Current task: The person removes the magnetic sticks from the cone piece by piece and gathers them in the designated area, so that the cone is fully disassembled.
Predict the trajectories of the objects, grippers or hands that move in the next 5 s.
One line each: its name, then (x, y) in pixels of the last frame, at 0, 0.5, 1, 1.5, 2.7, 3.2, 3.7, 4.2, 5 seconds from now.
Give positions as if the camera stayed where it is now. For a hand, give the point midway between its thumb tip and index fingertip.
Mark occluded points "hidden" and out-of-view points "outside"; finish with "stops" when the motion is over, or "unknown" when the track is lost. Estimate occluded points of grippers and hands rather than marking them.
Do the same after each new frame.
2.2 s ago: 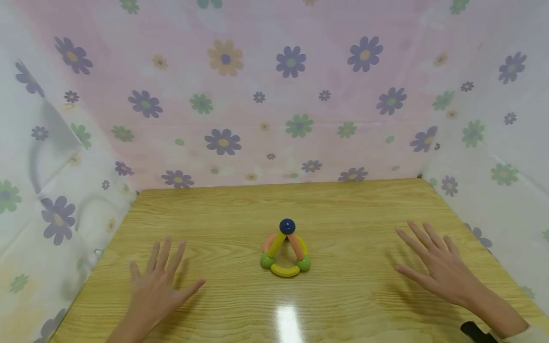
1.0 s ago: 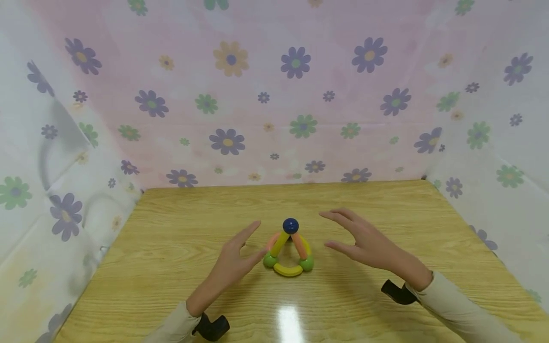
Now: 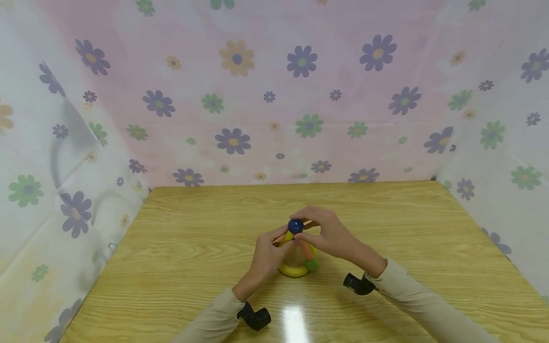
dark blue magnetic ball: (295, 227) (295, 227) (294, 227) (294, 228) (312, 216) (324, 214) (330, 213) (329, 213) (324, 215)
right hand: (297, 229) (295, 229) (295, 229) (296, 228) (312, 216) (326, 216) (330, 214) (331, 212) (327, 216)

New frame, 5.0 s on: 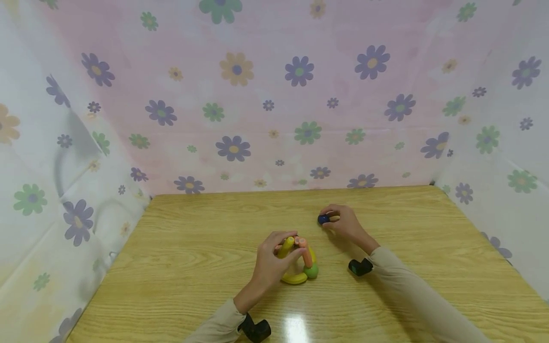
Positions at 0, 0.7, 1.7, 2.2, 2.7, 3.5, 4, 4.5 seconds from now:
straight orange magnetic stick: (298, 241) (296, 243) (295, 248) (295, 248) (295, 248) (291, 261) (288, 260) (286, 260)
straight orange magnetic stick: (306, 252) (306, 253) (306, 253) (305, 253) (302, 255) (315, 263) (322, 277) (322, 291)
straight yellow magnetic stick: (285, 249) (285, 249) (282, 248) (274, 248) (265, 249) (248, 253) (243, 259) (240, 262)
left hand: (307, 243) (306, 243) (295, 243) (284, 242) (270, 243) (250, 250) (245, 259) (247, 262)
right hand: (327, 221) (327, 222) (319, 234) (306, 246) (304, 250) (321, 262) (333, 283) (331, 307)

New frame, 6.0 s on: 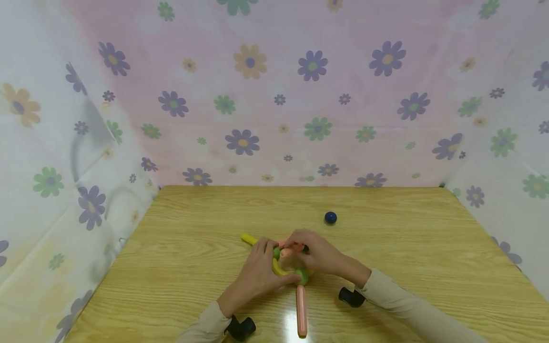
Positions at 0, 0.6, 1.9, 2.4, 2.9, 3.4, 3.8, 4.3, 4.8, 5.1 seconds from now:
straight orange magnetic stick: (291, 252) (312, 241) (333, 258) (339, 255) (352, 248) (362, 232) (369, 224) (369, 219) stops
straight orange magnetic stick: (302, 311) (274, 319) (273, 318) stops
left hand: (295, 264) (308, 263) (317, 259) (313, 255) stops
right hand: (291, 254) (315, 236) (345, 262) (350, 261) (366, 251) (379, 235) (385, 224) (384, 218) stops

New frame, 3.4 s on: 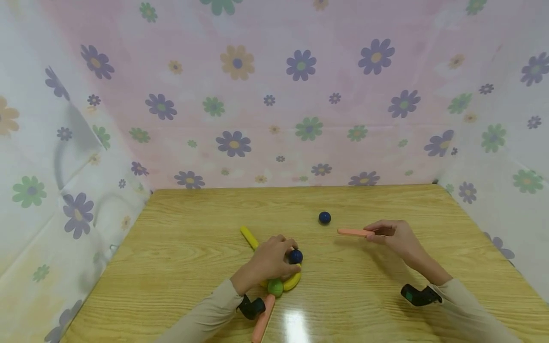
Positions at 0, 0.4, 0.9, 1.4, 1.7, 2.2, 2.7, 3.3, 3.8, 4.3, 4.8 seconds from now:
straight orange magnetic stick: (355, 232) (362, 223) (362, 218) stops
straight orange magnetic stick: (263, 319) (263, 319) (263, 319) (263, 319) (263, 319) (268, 321) (268, 322) (288, 322) (309, 312) (315, 303) (318, 280)
straight yellow magnetic stick: (250, 239) (250, 239) (250, 239) (250, 239) (250, 239) (246, 243) (243, 243) (231, 259) (234, 274) (238, 289) (242, 306)
left hand: (305, 261) (305, 261) (305, 261) (305, 261) (304, 260) (303, 261) (295, 278) (294, 273) (290, 272) (289, 271) (295, 272)
right hand: (372, 234) (378, 223) (377, 217) (376, 215) (376, 214) (377, 215) (378, 215) (353, 239) (334, 269) (323, 297) (324, 284)

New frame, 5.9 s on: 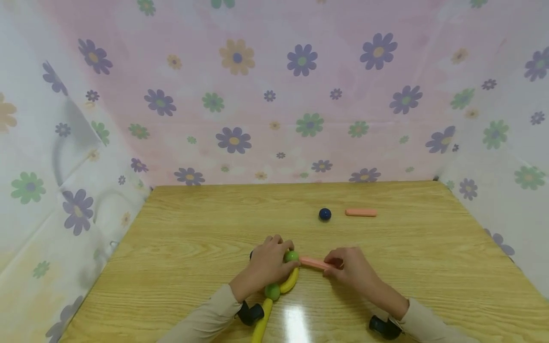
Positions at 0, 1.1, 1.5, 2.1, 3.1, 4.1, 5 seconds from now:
straight orange magnetic stick: (318, 265) (341, 245) (349, 240) (359, 229) (362, 226) stops
straight yellow magnetic stick: (262, 322) (266, 322) (266, 322) (264, 321) (263, 321) (260, 322) (286, 321)
left hand: (302, 259) (300, 257) (300, 257) (301, 262) (298, 273) (293, 272) (290, 270)
right hand: (328, 269) (354, 249) (364, 242) (375, 231) (375, 225) (379, 224) (360, 231)

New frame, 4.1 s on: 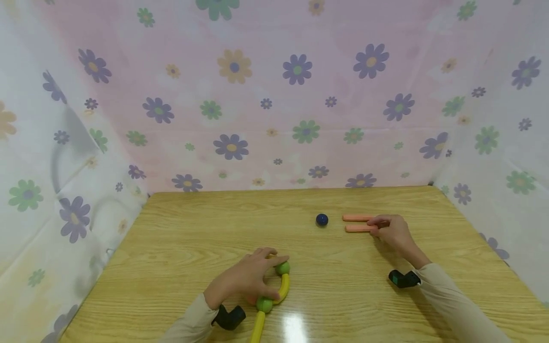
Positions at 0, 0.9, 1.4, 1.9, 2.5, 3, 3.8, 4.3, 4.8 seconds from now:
straight yellow magnetic stick: (257, 329) (283, 327) (311, 315) (326, 286) (323, 276) (322, 272) (320, 269) (330, 261) (340, 256)
ring of curved magnetic sticks and balls: (267, 281) (269, 280) (275, 279) (280, 276) (276, 278) (276, 276) (277, 273) (273, 271) (272, 271)
left hand: (291, 277) (287, 275) (288, 271) (284, 272) (297, 279) (302, 275) (304, 268) (299, 265) (299, 266)
right hand: (375, 228) (356, 236) (343, 265) (331, 293) (331, 281) (332, 277) (332, 273) (341, 266) (352, 258)

